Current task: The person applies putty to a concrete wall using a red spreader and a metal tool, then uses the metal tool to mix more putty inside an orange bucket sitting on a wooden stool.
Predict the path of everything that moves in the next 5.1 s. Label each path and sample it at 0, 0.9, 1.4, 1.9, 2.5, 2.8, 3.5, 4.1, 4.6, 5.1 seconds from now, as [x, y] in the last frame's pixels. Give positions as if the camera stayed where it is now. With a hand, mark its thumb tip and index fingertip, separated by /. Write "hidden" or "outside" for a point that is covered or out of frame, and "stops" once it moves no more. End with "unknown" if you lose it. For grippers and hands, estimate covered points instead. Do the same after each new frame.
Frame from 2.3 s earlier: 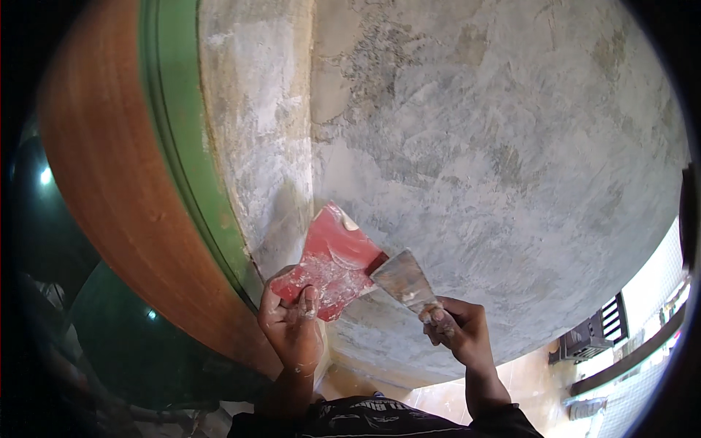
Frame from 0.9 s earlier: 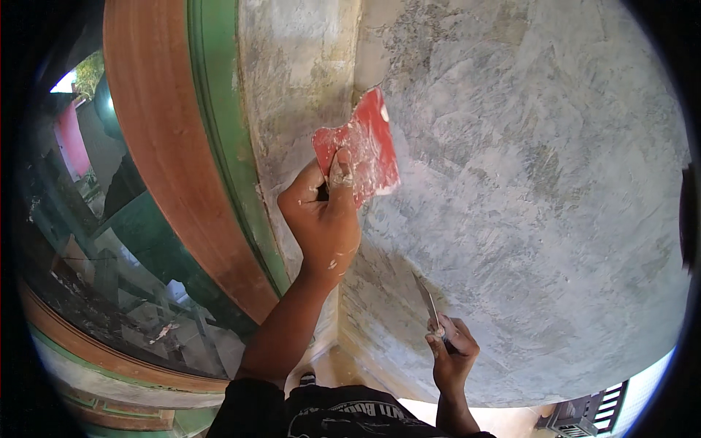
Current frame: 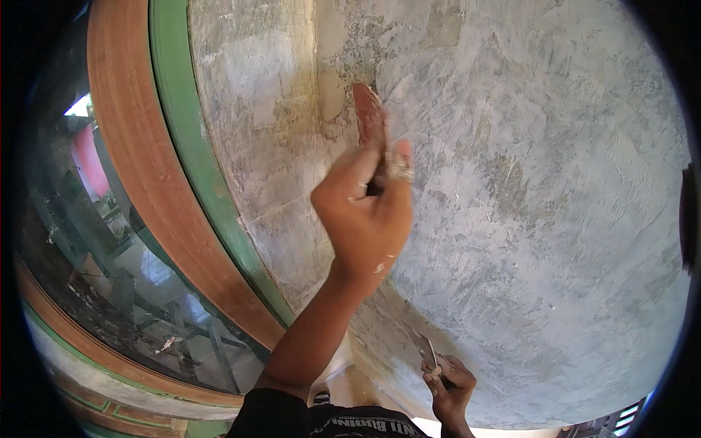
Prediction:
red plastic spreader: [370, 118] [369, 136] [369, 135] [361, 170] [341, 365] outside hidden hidden outside outside
metal putty knife: [428, 354] [438, 358] [451, 375] [454, 386] [410, 388] [361, 424] outside outside outside outside
left hand: [402, 151]/[393, 159] [389, 186]/[378, 149] [393, 187]/[380, 148] [396, 238]/[387, 208] [294, 387]/[310, 379] outside unknown
right hand: [421, 375]/[429, 356] [434, 381]/[438, 369] [449, 393]/[449, 387] [454, 405]/[451, 400] [425, 406]/[410, 407] outside outside outside outside outside

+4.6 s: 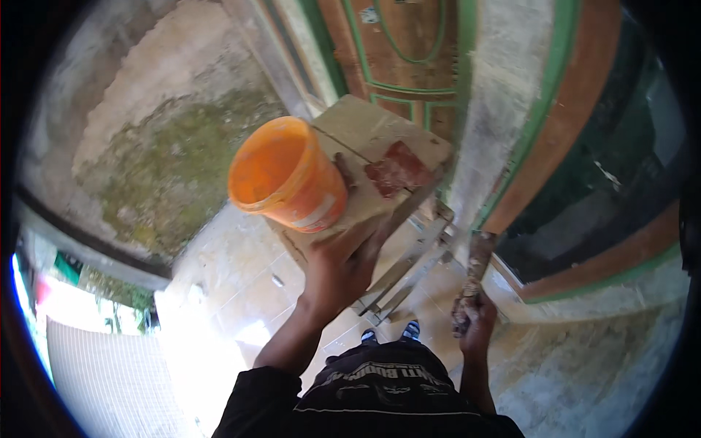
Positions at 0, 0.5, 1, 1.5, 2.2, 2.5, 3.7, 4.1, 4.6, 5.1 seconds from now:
metal putty knife: [478, 269] [447, 222] [408, 201] [390, 185] [288, 145] [293, 139] [283, 149] [273, 148] [285, 145] [271, 169]
orange plastic bucket: [287, 175] [279, 179] [298, 177] [288, 167] [289, 160] [288, 161] [284, 165] [286, 166] [287, 164] [293, 166]
left hand: [350, 232]/[345, 215] [294, 240]/[228, 196] [221, 153]/[259, 143] [244, 157]/[240, 133] [245, 159]/[247, 140] [234, 156]/[239, 137] [232, 156]/[238, 139] [237, 157]/[243, 140] [234, 153]/[242, 136] [239, 155]/[245, 137]
right hand: [467, 297]/[463, 295] [458, 259]/[452, 245] [409, 239]/[411, 226] [387, 237]/[403, 212] [313, 185]/[306, 153] [313, 183]/[304, 151] [305, 184]/[297, 152] [288, 192]/[281, 161] [305, 188]/[298, 168] [291, 207]/[287, 198]

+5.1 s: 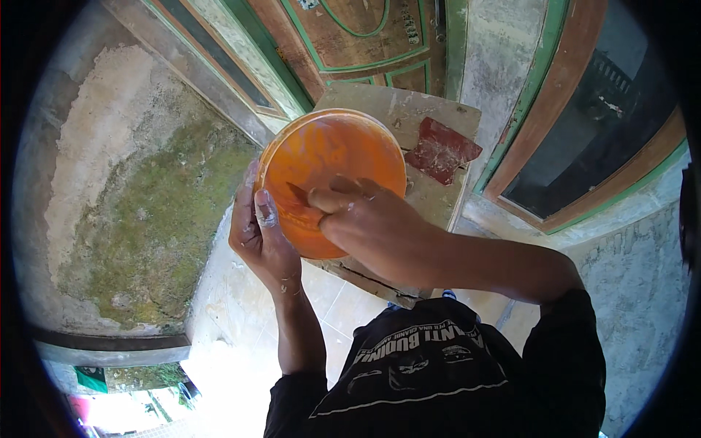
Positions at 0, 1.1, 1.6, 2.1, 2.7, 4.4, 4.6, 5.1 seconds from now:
metal putty knife: [303, 197] [319, 187] [303, 195] [310, 159] [323, 174] [344, 143] [348, 160] [341, 136]
orange plastic bucket: [331, 183] [330, 184] [337, 182] [336, 177] [311, 170] [325, 181] [321, 181] [317, 173]
left hand: [256, 193]/[249, 166] [257, 189]/[251, 163] [262, 185]/[256, 159] [265, 178]/[260, 150] [235, 170]/[239, 138] [261, 175]/[269, 140] [259, 172]/[266, 137] [262, 160]/[271, 128]
right hand: [350, 235]/[340, 226] [359, 228]/[349, 217] [350, 226]/[340, 216] [351, 194]/[338, 167] [353, 203]/[343, 176] [353, 180]/[364, 166] [363, 186]/[365, 161] [358, 170]/[356, 154]

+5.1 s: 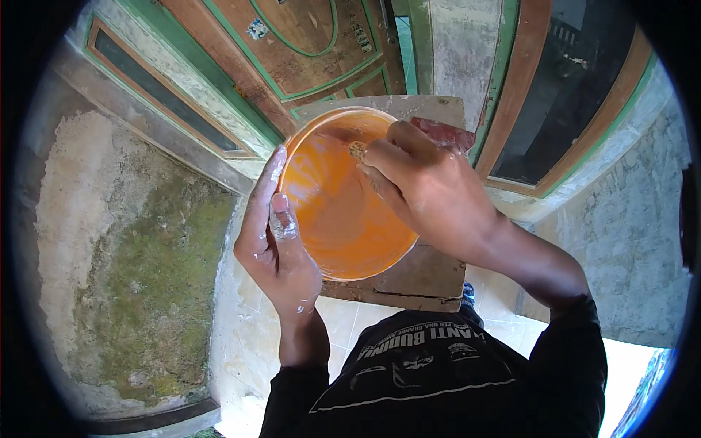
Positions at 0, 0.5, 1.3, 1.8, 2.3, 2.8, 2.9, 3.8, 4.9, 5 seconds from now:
metal putty knife: [355, 149] [340, 156] [320, 152] [319, 167] [307, 193] [395, 226] [388, 243] [342, 262] [350, 265] [328, 263]
orange plastic bucket: [346, 193] [344, 185] [349, 186] [357, 194] [350, 193] [353, 210] [354, 214] [359, 215] [363, 218] [365, 216]
left hand: [279, 191]/[277, 153] [266, 187]/[265, 151] [263, 172]/[267, 142] [274, 180]/[276, 146] [262, 182]/[266, 147] [300, 204]/[295, 167] [304, 206]/[302, 168] [289, 230]/[288, 189] [284, 232]/[278, 190] [285, 231]/[280, 189]
right hand: [381, 182]/[375, 165] [369, 197]/[361, 172] [364, 208]/[343, 184] [377, 222]/[364, 209] [369, 229]/[349, 219] [436, 243]/[417, 224] [432, 263]/[415, 250] [383, 316]/[375, 272] [402, 320]/[373, 285] [388, 327]/[360, 292]

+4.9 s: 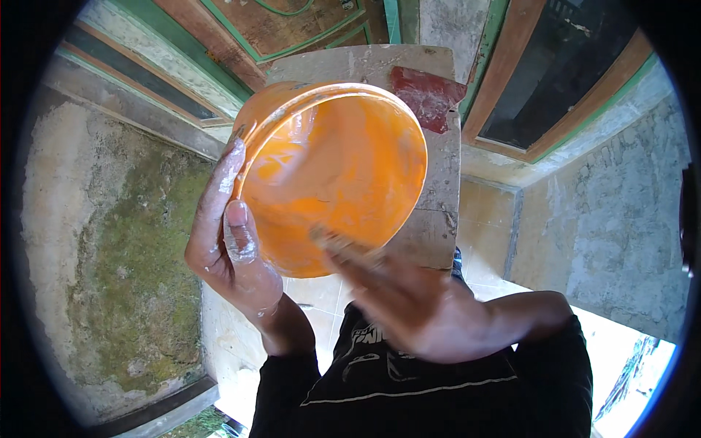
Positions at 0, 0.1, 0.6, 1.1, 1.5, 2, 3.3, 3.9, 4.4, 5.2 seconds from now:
metal putty knife: [320, 234] [295, 233] [307, 202] [315, 206] [322, 236] [335, 255] [423, 106] [385, 81] [385, 107] [371, 88]
orange plastic bucket: [329, 177] [331, 175] [329, 179] [318, 183] [321, 185] [329, 183] [350, 168] [347, 148] [340, 144] [338, 129]
left hand: [228, 202]/[227, 151] [229, 200]/[229, 150] [222, 209]/[215, 156] [208, 215]/[202, 164] [212, 219]/[206, 168] [226, 217]/[227, 161] [324, 130]/[331, 86] [322, 59]/[340, 35] [325, 32]/[343, 4] [326, 11]/[351, 1]
right hand: [384, 297]/[348, 258] [369, 304]/[333, 266] [354, 283]/[331, 235] [361, 289]/[334, 231] [376, 305]/[351, 259] [402, 310]/[369, 277] [490, 165]/[460, 137] [461, 125]/[418, 104] [467, 113]/[408, 92] [458, 71]/[389, 72]

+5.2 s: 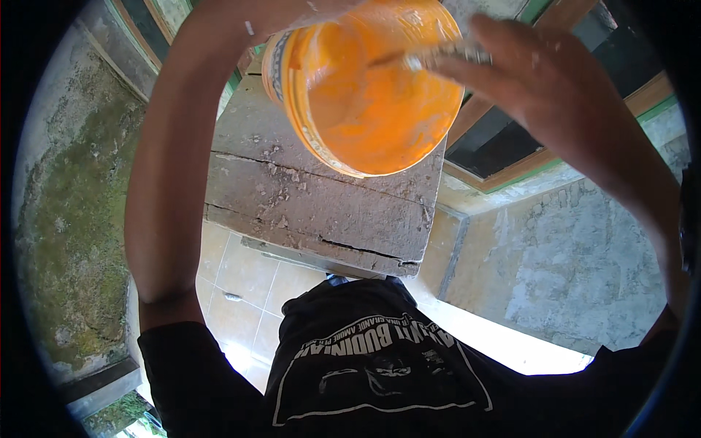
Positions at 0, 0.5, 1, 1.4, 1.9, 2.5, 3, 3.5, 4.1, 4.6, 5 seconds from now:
metal putty knife: [411, 60] outside [440, 82] [438, 24] [409, 96] [394, 129] [414, 130] [464, 85] [450, 121] [416, 177] [464, 132]
orange plastic bucket: [366, 85] [366, 75] [369, 77] [368, 72] [379, 90] [386, 97] [389, 86] [384, 81] [341, 118] [370, 131] [372, 126]
left hand: outside outside outside outside outside/[436, 1] [400, 8]/[415, 5] [398, 4]/outside [391, 5]/outside [386, 41]/[389, 34] [453, 75]/[444, 72] [461, 86]/[445, 76]
right hand: [489, 74]/[437, 52] [534, 64]/[479, 37] [535, 106]/[488, 78] [516, 97]/[476, 63] [463, 131]/[444, 90] [434, 174]/[429, 132] [470, 167]/[460, 124] [497, 149]/[496, 99] [480, 178]/[486, 135] [448, 214]/[449, 181] [499, 175]/[489, 142]

